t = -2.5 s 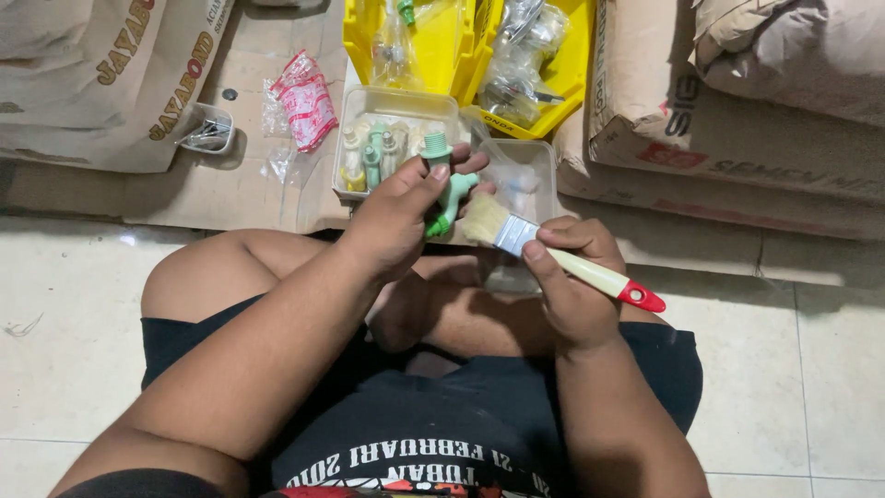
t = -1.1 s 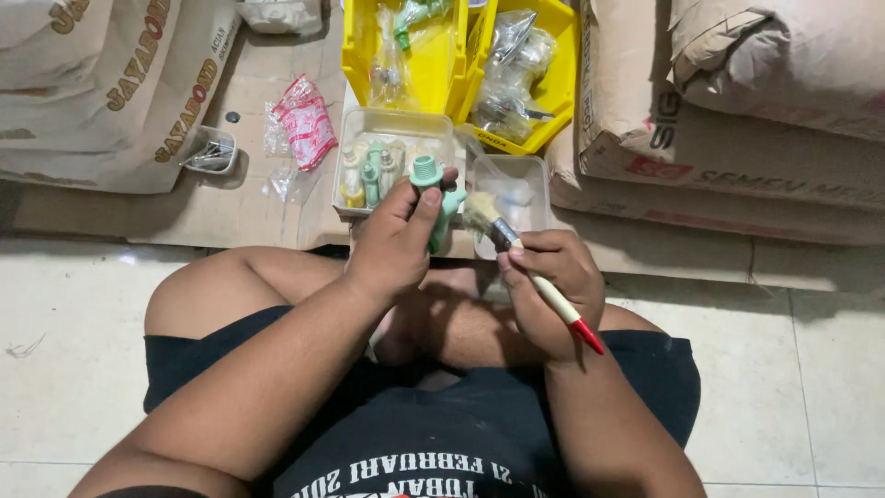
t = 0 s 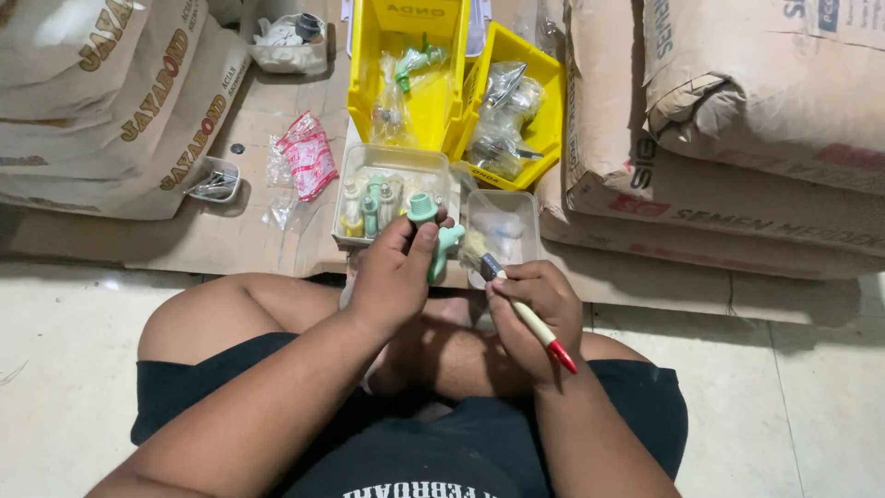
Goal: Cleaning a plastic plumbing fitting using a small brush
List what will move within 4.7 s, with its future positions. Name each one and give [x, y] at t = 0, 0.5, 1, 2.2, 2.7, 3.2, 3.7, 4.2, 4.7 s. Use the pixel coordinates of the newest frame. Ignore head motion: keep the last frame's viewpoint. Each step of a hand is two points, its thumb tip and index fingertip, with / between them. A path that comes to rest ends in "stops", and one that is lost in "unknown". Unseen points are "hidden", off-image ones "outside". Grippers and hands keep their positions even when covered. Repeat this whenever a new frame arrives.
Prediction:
mint green plastic faucet: [436, 237] [443, 228] [454, 233] [452, 241] [454, 243] [456, 247] [458, 246] [453, 248] [446, 240]
cream paintbrush with red tip: [514, 300] [536, 293] [528, 297] [545, 291] [545, 292] [545, 284] [552, 272] [525, 302] [530, 304]
left hand: [432, 224]/[443, 213] [451, 231]/[453, 210] [452, 245]/[455, 216] [442, 253]/[449, 222] [455, 259]/[451, 227] [456, 262]/[452, 229] [453, 262]/[457, 230] [449, 262]/[451, 230] [448, 249]/[443, 230]
right hand: [492, 284]/[494, 283] [510, 274]/[517, 274] [510, 287]/[504, 285] [513, 284]/[515, 288] [513, 294]/[517, 296] [521, 280]/[521, 283] [534, 264]/[535, 263] [498, 292]/[494, 284] [504, 293]/[496, 295]

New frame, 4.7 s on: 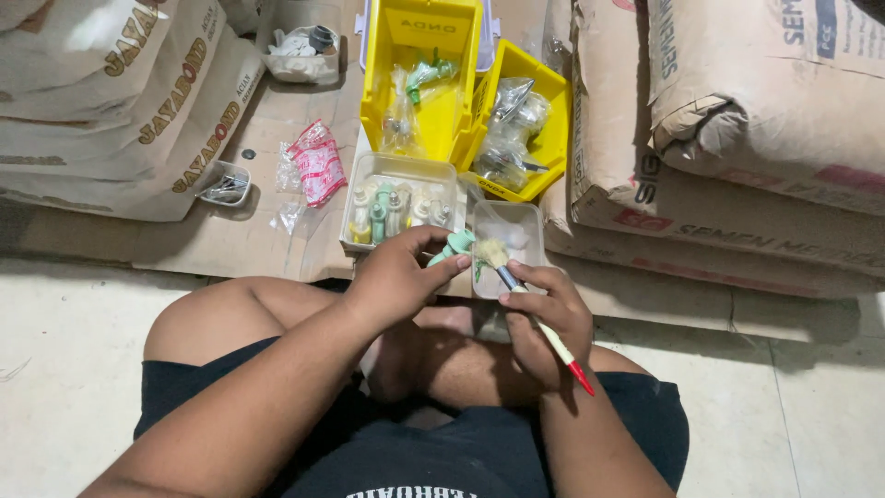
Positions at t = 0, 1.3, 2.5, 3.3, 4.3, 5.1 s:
mint green plastic faucet: [454, 249] [454, 254] [461, 226] [459, 249] [471, 229] [452, 263]
cream paintbrush with red tip: [535, 314] [527, 318] [532, 312] [533, 293] [531, 268] [520, 333]
left hand: [456, 257]/[451, 239] [462, 266]/[460, 237] [463, 233]/[468, 212] [459, 258]/[464, 241] [451, 228]/[470, 221] [400, 228]/[470, 232]
right hand: [510, 303]/[502, 304] [494, 299]/[492, 299] [498, 300]/[498, 298] [504, 282]/[511, 282] [500, 241]/[499, 243] [472, 289]/[479, 288]

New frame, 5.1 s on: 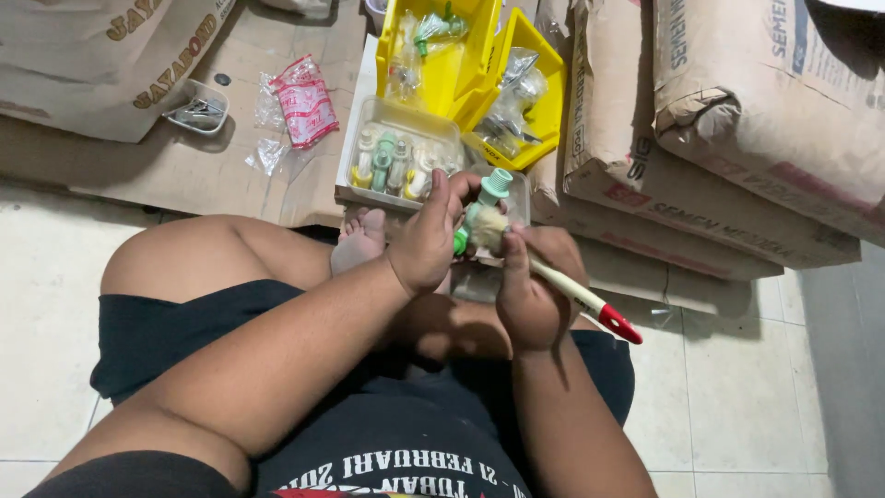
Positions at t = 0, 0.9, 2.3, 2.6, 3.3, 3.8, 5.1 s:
mint green plastic faucet: [480, 210] [482, 222] [473, 247] [468, 242] [478, 227] [486, 230] [480, 223]
cream paintbrush with red tip: [549, 274] [577, 300] [549, 297] [569, 280] [537, 291] [558, 287] [558, 306]
left hand: [438, 169]/[496, 184] [490, 201]/[480, 178] [489, 202]/[486, 213] [483, 211]/[484, 196] [460, 193]/[487, 211] [486, 232]/[492, 204] [502, 235]/[494, 181]
right hand: [508, 233]/[513, 233] [543, 256]/[545, 247] [501, 257]/[506, 254] [523, 238]/[525, 235] [482, 258]/[488, 248] [512, 239]/[518, 248] [524, 242]/[526, 257]

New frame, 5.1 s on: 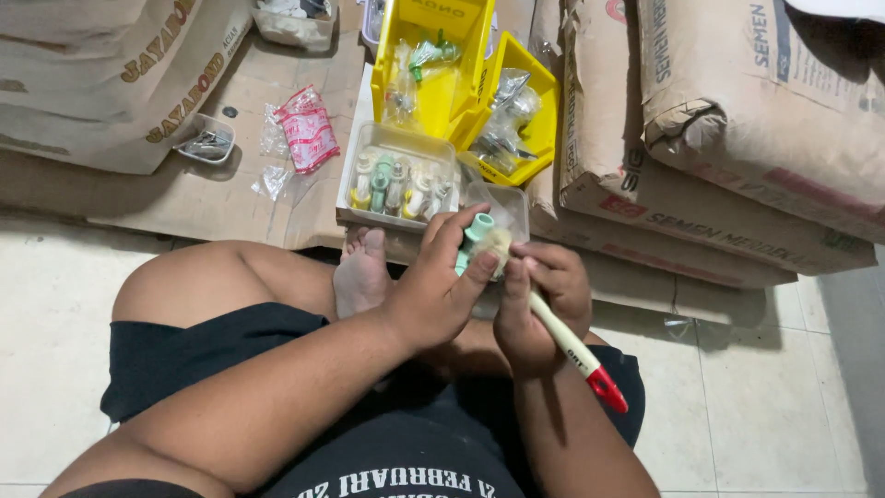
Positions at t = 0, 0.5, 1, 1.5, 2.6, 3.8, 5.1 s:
cream paintbrush with red tip: [550, 321] [578, 304] [575, 293] [552, 303] [538, 307] [556, 305] [564, 297]
left hand: [492, 251]/[485, 199] [514, 287]/[488, 198] [513, 278]/[489, 205] [475, 247]/[487, 201] [485, 251]/[488, 215] [471, 249]/[495, 203] [479, 242]/[489, 203]
right hand: [514, 258]/[517, 272] [538, 245]/[544, 254] [531, 239]/[545, 253] [505, 258]/[522, 263] [499, 253]/[497, 261] [497, 259]/[506, 268] [506, 257]/[515, 265]

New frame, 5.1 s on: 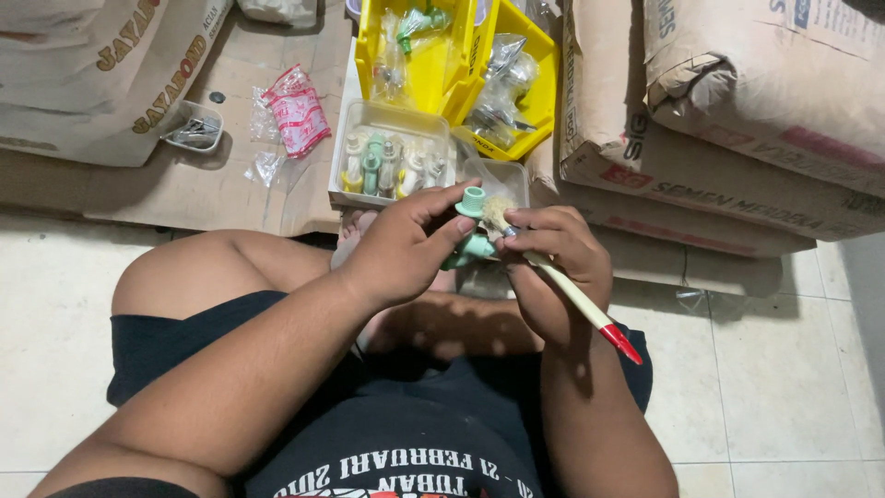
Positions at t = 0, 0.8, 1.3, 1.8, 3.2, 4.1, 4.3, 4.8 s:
mint green plastic faucet: [470, 231] [477, 235] [486, 239] [482, 231] [475, 231] [463, 225] [460, 222] [453, 219]
cream paintbrush with red tip: [557, 275] [582, 263] [579, 275] [577, 279] [584, 258] [553, 278] [559, 281] [561, 273]
left hand: [469, 221]/[478, 180] [468, 223]/[488, 181] [479, 226]/[495, 178] [478, 220]/[490, 177] [466, 211]/[481, 174] [455, 202]/[470, 168] [451, 198]/[464, 162] [429, 179]/[467, 169]
right hand: [495, 235]/[504, 244] [515, 229]/[542, 230] [515, 229]/[540, 232] [513, 232]/[537, 238] [530, 221]/[556, 221] [492, 234]/[495, 244] [495, 235]/[504, 244] [504, 229]/[513, 233]

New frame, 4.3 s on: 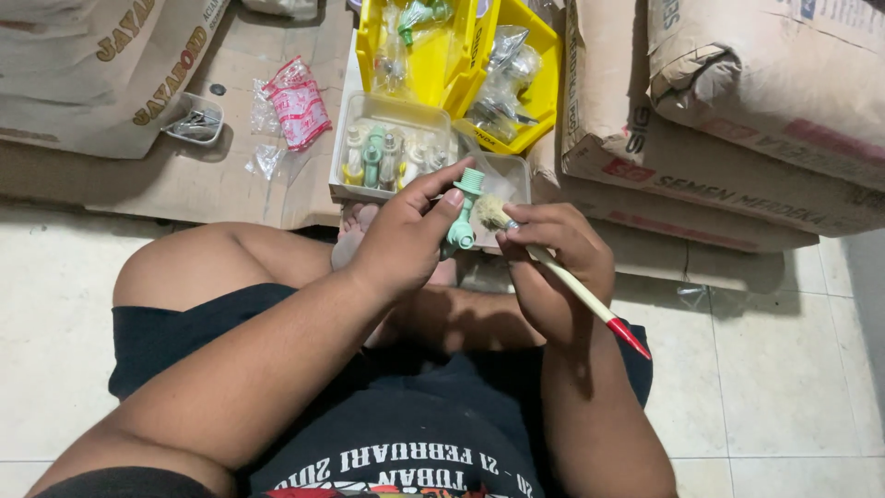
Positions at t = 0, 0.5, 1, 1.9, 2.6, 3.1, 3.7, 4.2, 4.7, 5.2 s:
mint green plastic faucet: [462, 214] [454, 212] [453, 217] [453, 202] [452, 201] [449, 197] [442, 201] [445, 205] [438, 199] [445, 203]
cream paintbrush with red tip: [560, 274] [563, 266] [547, 271] [502, 285] [496, 301] [493, 301] [497, 302] [503, 290] [540, 273] [495, 270]
left hand: [453, 191]/[466, 155] [431, 171]/[469, 162] [447, 167]/[469, 176] [439, 166]/[456, 148] [436, 167]/[456, 142] [427, 158]/[451, 138] [411, 159]/[447, 138] [418, 160]/[456, 143] [428, 169]/[439, 132] [441, 174]/[429, 145]
right hand: [497, 228]/[505, 237] [506, 221]/[515, 225] [485, 229]/[497, 230] [472, 246]/[460, 220] [464, 259]/[454, 224] [463, 257]/[452, 216] [460, 259]/[449, 223] [464, 257]/[458, 208] [494, 236]/[494, 212] [473, 250]/[472, 226]

